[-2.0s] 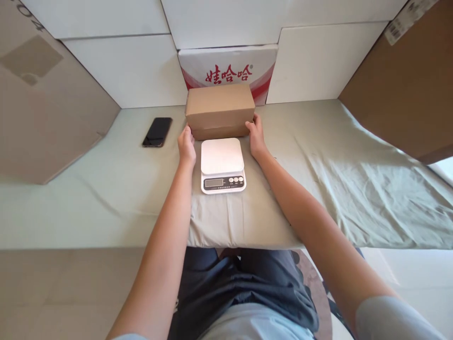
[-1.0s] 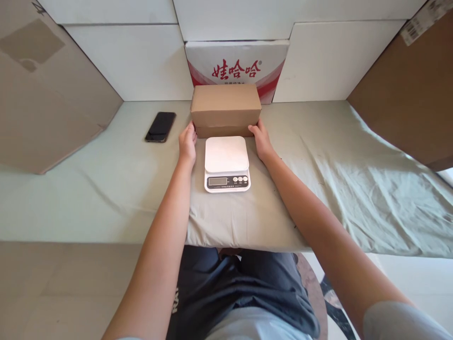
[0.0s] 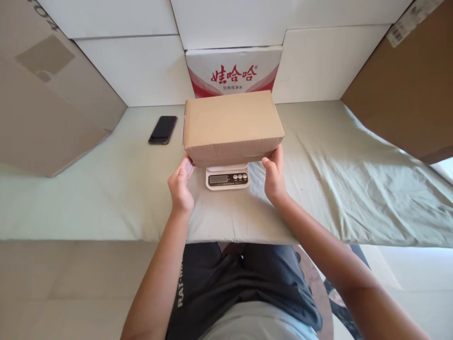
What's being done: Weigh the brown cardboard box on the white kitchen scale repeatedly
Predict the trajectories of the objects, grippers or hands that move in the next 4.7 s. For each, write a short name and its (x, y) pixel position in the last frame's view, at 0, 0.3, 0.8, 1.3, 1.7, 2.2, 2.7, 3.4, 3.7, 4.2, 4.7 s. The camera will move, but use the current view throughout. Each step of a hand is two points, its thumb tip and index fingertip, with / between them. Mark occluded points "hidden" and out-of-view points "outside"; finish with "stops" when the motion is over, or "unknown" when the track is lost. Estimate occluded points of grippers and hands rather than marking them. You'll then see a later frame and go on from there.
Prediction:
brown cardboard box: (233, 129) (231, 130) (229, 131) (229, 132) (229, 132) (229, 132) (230, 131) (225, 92) (229, 110) stops
left hand: (183, 166)/(190, 153) (183, 164)/(190, 152) (182, 163)/(186, 149) (169, 164)/(173, 148) (167, 162)/(177, 149) (175, 163)/(176, 146) (191, 163)/(187, 146) (184, 114)/(190, 110) (198, 122)/(201, 120) (178, 126)/(173, 119) (194, 125)/(194, 120)
right hand: (262, 158)/(264, 139) (259, 158)/(260, 140) (261, 157)/(263, 138) (285, 148)/(285, 134) (282, 146)/(276, 135) (277, 147)/(269, 131) (270, 149)/(262, 135) (265, 105)/(258, 92) (255, 114)/(252, 107) (257, 117)/(257, 110) unknown

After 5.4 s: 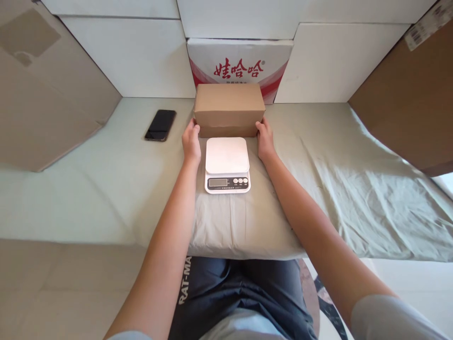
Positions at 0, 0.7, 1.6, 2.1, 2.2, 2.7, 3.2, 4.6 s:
brown cardboard box: (229, 110) (229, 110) (229, 110) (229, 110) (229, 110) (229, 110) (228, 111) (236, 133)
left hand: (199, 123)/(200, 118) (198, 122)/(202, 119) (198, 123)/(201, 119) (196, 122)/(199, 118) (196, 122)/(200, 118) (200, 122)/(203, 121) (199, 121)/(203, 123) (173, 167)/(190, 151)
right hand: (257, 119)/(252, 110) (256, 119)/(251, 115) (246, 149)/(266, 123) (231, 181)/(231, 148) (233, 177)/(236, 143) (254, 122)/(252, 110) (249, 125)/(251, 113) (258, 171)/(266, 141)

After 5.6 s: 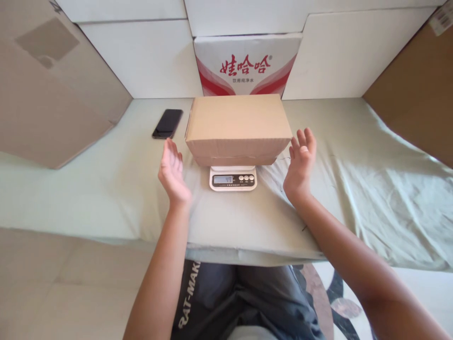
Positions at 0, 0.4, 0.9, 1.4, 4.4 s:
brown cardboard box: (238, 129) (238, 129) (238, 129) (238, 129) (237, 97)
left hand: (157, 157)/(168, 137) (155, 157)/(170, 138) (164, 157)/(179, 137) (166, 156)/(181, 138) (196, 112)/(206, 110)
right hand: (301, 147)/(304, 127) (295, 147)/(288, 137) (294, 146)/(286, 138) (291, 146)/(284, 139) unknown

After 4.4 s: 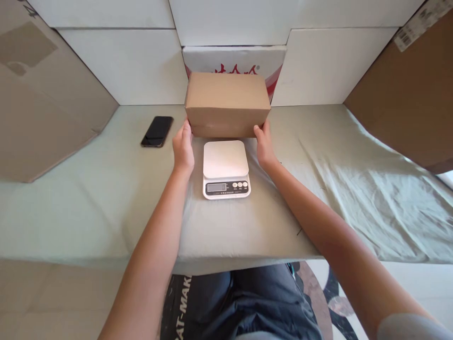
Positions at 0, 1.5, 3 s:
brown cardboard box: (227, 105) (232, 138) (232, 137)
left hand: (187, 121)/(197, 118) (181, 175)/(183, 156) (181, 168)/(184, 151)

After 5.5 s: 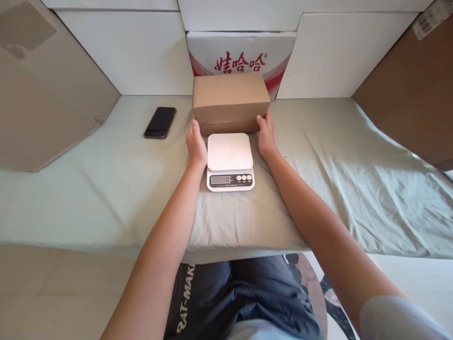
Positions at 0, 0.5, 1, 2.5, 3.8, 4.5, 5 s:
brown cardboard box: (231, 104) (234, 111) (233, 126) (232, 129) stops
left hand: (191, 118)/(203, 114) (168, 146)/(188, 126) (170, 161)/(186, 145) (146, 164)/(170, 143) (153, 159)/(178, 143) (150, 159)/(178, 141) (165, 155)/(182, 139)

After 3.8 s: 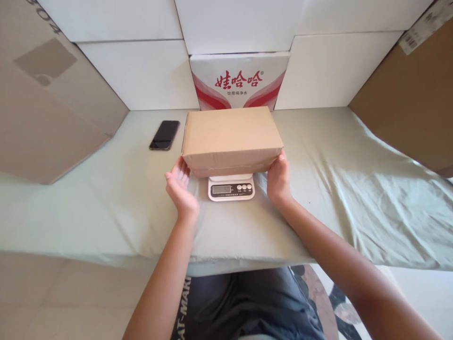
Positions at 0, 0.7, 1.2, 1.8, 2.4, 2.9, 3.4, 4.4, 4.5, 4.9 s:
brown cardboard box: (231, 142) (231, 142) (229, 141) (231, 101) (232, 119) (231, 119) (231, 119) (232, 135) (232, 135) (229, 142)
left hand: (157, 171)/(181, 154) (154, 171)/(180, 152) (168, 167)/(184, 151) (176, 117)/(197, 112) (191, 127)/(203, 122) (176, 127)/(188, 125) (182, 131)/(191, 124) (164, 178)/(185, 159) (165, 178)/(188, 162) (167, 173)/(185, 160)
right hand: (279, 153)/(268, 146) (279, 152)/(268, 145) (277, 153)/(264, 146) (274, 119)/(267, 100) (258, 128)/(258, 116) (260, 129)/(257, 119) (258, 129)/(256, 120) (274, 170)/(271, 141) (273, 171)/(270, 145) (268, 168)/(264, 149)

